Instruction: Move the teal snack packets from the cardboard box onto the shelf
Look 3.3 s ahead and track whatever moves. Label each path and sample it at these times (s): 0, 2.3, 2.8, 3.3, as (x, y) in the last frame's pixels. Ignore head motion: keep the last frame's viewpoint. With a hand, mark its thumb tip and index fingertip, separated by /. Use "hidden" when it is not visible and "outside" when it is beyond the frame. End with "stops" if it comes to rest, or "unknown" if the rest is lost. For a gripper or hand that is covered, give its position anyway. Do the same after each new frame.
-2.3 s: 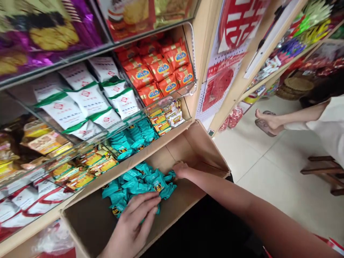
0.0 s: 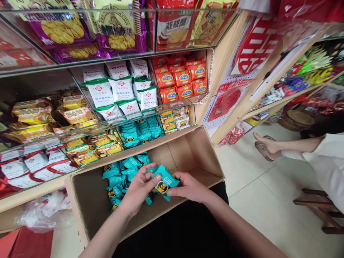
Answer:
left hand: (161, 175)/(157, 164) (155, 118)/(150, 114) unknown
right hand: (168, 193)/(169, 185) (188, 167)/(187, 172) (188, 166)/(188, 171) (170, 179)/(169, 169)

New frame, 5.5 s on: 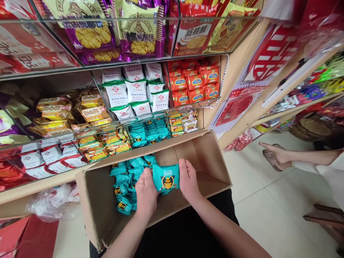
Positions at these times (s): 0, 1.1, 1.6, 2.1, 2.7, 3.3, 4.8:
teal snack packet: (167, 179) (158, 120) hidden hidden hidden hidden hidden
teal snack packet: hidden (174, 171) (174, 171) (174, 171) (170, 175) (168, 191) (170, 188)
left hand: (147, 169)/(154, 175) (161, 122)/(157, 116) (159, 119)/(154, 117) unknown
right hand: (184, 159)/(184, 170) (189, 169)/(192, 178) (188, 168)/(192, 177) (187, 169)/(189, 177) (171, 190)/(168, 185) (168, 195)/(168, 192) (171, 203)/(181, 200)

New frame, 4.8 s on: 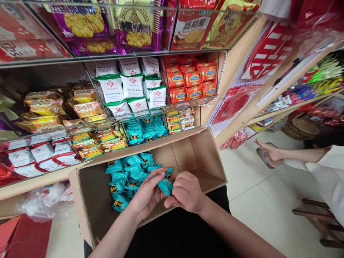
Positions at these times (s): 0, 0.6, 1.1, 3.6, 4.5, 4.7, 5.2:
teal snack packet: (166, 185) (165, 178) (160, 166) hidden hidden hidden hidden
teal snack packet: hidden hidden hidden (173, 174) (162, 176) (162, 180) (162, 181)
left hand: (164, 172)/(167, 169) (166, 177)/(158, 160) (162, 167)/(159, 164) (159, 116)/(155, 113) (151, 175)/(153, 171) (157, 168)/(161, 173) (150, 168)/(151, 179)
right hand: (167, 200)/(177, 197) (173, 177)/(172, 172) (178, 170)/(173, 174) (187, 178)/(186, 183) (161, 180)/(162, 175) (168, 170)/(166, 175) (173, 165)/(173, 173)

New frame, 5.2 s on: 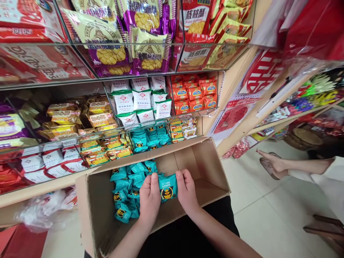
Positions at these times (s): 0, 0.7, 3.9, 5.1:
left hand: (156, 175)/(157, 186) (155, 173)/(158, 183) (152, 205)/(158, 198) (155, 176)/(161, 177)

